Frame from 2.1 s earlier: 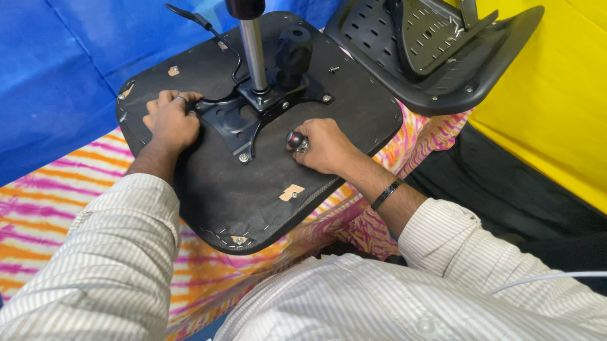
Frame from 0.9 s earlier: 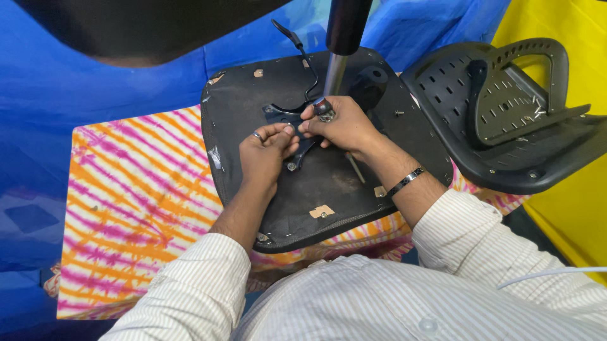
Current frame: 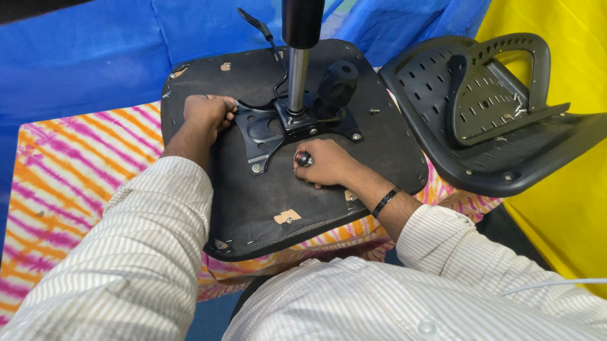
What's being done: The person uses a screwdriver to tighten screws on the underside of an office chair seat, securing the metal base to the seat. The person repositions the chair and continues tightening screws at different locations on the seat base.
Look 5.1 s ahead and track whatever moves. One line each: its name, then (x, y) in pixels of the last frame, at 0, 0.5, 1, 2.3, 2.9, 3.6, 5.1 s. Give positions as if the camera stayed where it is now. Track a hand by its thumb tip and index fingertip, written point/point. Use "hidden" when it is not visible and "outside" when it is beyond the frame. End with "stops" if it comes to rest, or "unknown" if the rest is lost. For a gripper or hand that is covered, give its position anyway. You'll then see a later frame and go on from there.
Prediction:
black-handled screwdriver: (303, 160) (300, 163) (263, 107) (223, 56) (225, 56) (227, 44) (227, 45)
left hand: (230, 103)/(233, 104) (236, 107)/(232, 106) (223, 110)/(223, 96) (226, 118)/(229, 95) (238, 74)/(211, 59) (228, 47)/(213, 35) (243, 55)/(226, 40)
right hand: (298, 173)/(299, 171) (294, 175)/(296, 169) (259, 102)/(247, 76) (212, 37)/(209, 9) (190, 31)/(233, 27) (209, 40)/(221, 21) (213, 35)/(223, 12)

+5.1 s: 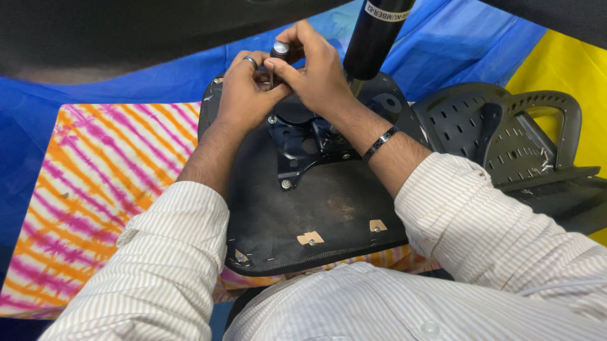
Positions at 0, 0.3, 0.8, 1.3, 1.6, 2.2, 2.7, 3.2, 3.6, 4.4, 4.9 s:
black office chair seat with metal base: (317, 167) (317, 167) (317, 167) (317, 167) (317, 167) (347, 167) (354, 159) (358, 153) (363, 163) (320, 168) (324, 161)
black-handled screwdriver: (276, 70) (285, 65) (290, 71) (323, 68) (376, 94) (424, 209) (414, 292) (409, 284) (433, 285) (435, 229) (439, 173)
small silver screw: (272, 119) (274, 121) (276, 126) (350, 141) stops
left hand: (287, 80)/(274, 65) (290, 82)/(277, 62) (281, 83)/(280, 69) (177, 38)/(219, 42) (226, 32)/(280, 37) (353, 112)/(348, 109) (289, 91)/(266, 87) (294, 90)/(284, 93) (279, 112)/(262, 115) (215, 189)/(197, 210) (244, 225)/(229, 255)
right hand: (267, 60)/(279, 41) (278, 58)/(283, 50) (281, 67)/(290, 43) (313, 77)/(320, 42) (361, 94)/(371, 72) (401, 200)/(413, 217) (397, 236)/(392, 249) (398, 234)/(401, 244) (418, 242)/(423, 244) (404, 205)/(414, 206) (410, 160)/(417, 148)

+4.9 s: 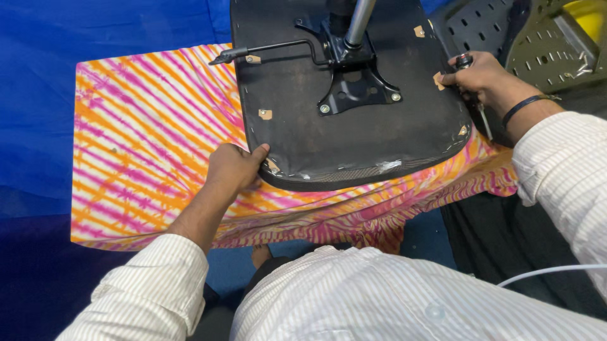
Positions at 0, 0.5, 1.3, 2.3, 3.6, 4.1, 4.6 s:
black office chair seat with metal base: (347, 80) (352, 88) (344, 79) (327, 92) (315, 104) (341, 100) (328, 109)
black-handled screwdriver: (472, 93) (467, 99) (414, 216) (439, 202) (446, 87) (460, 107) (458, 91)
left hand: (267, 147)/(255, 176) (265, 133)/(253, 148) (284, 4)/(267, 7) (239, 58)/(201, 63) (280, 97)/(200, 44) unknown
right hand: (441, 79)/(450, 66) (446, 104)/(470, 100) (409, 163)/(407, 181) (429, 165)/(434, 166) (429, 93)/(436, 82) (440, 97)/(444, 89) (459, 59)/(469, 36)

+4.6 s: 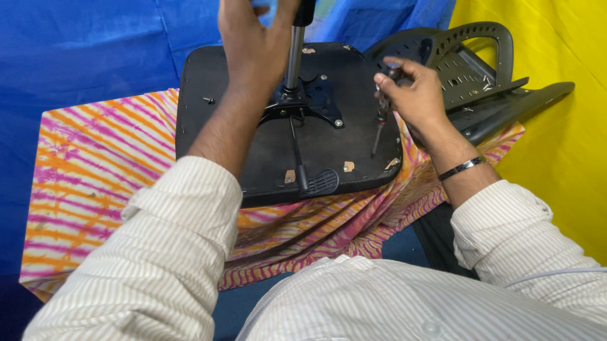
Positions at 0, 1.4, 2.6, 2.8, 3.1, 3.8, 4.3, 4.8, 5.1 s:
black-handled screwdriver: (385, 102) (361, 88) (342, 80) (343, 82) (335, 80) (344, 82) (345, 81) (347, 81) (339, 78)
left hand: (292, 20)/(272, 7) (349, 115)/(346, 108) (347, 98)/(346, 82) (353, 108)/(345, 90) (347, 103)/(340, 88) (343, 111)/(342, 95) (343, 108)/(342, 97) (343, 110)/(338, 96) (342, 106)/(336, 95)
right hand: (378, 78)/(383, 61) (340, 82)/(365, 67) (351, 73)/(348, 56) (345, 77)/(344, 52) (338, 80)/(337, 53) (336, 78)/(338, 55) (337, 76)/(347, 56) (334, 80)/(347, 58) (334, 82)/(342, 58)

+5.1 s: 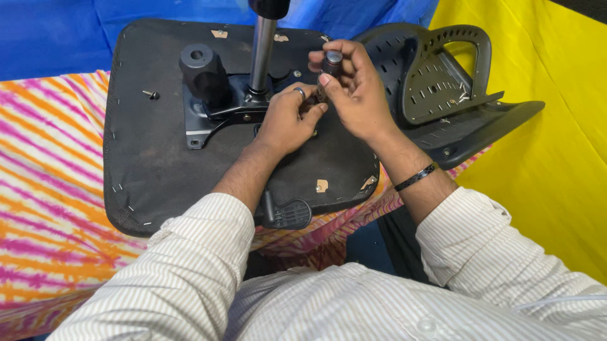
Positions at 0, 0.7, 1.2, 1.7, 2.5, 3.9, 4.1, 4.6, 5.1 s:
black-handled screwdriver: (327, 78) (347, 86) (346, 85) (339, 84) (327, 85) (336, 86) (334, 86) (333, 78) (334, 84)
left hand: (327, 109)/(320, 96) (329, 113)/(324, 103) (334, 115)/(324, 96) (333, 112)/(324, 99) (331, 111)/(324, 99) (322, 117)/(324, 94) (335, 125)/(326, 99) (329, 108)/(326, 84) (332, 115)/(324, 96)
right hand: (322, 83)/(332, 55) (325, 82)/(335, 65) (325, 79)/(346, 65) (333, 76)/(346, 52) (327, 76)/(334, 54) (321, 87)/(331, 54) (306, 78)/(325, 44) (323, 75)/(330, 49) (325, 81)/(333, 58)

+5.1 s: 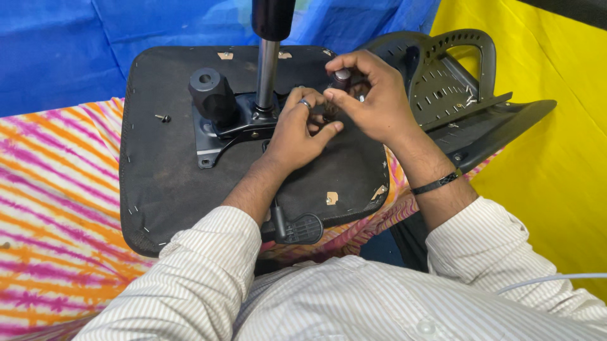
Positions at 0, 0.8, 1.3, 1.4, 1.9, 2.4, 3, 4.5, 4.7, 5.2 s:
black-handled screwdriver: (336, 95) (319, 93) (321, 92) (324, 93) (325, 97) (333, 97) (330, 95) (342, 97) (344, 100) (331, 99)
right hand: (327, 94)/(334, 70) (318, 96)/(316, 55) (319, 97)/(312, 67) (318, 95)/(314, 67) (314, 98)/(325, 65) (319, 98)/(323, 73) (320, 104)/(326, 68) (331, 93)/(336, 69) (323, 93)/(337, 70) (330, 100)/(332, 68)

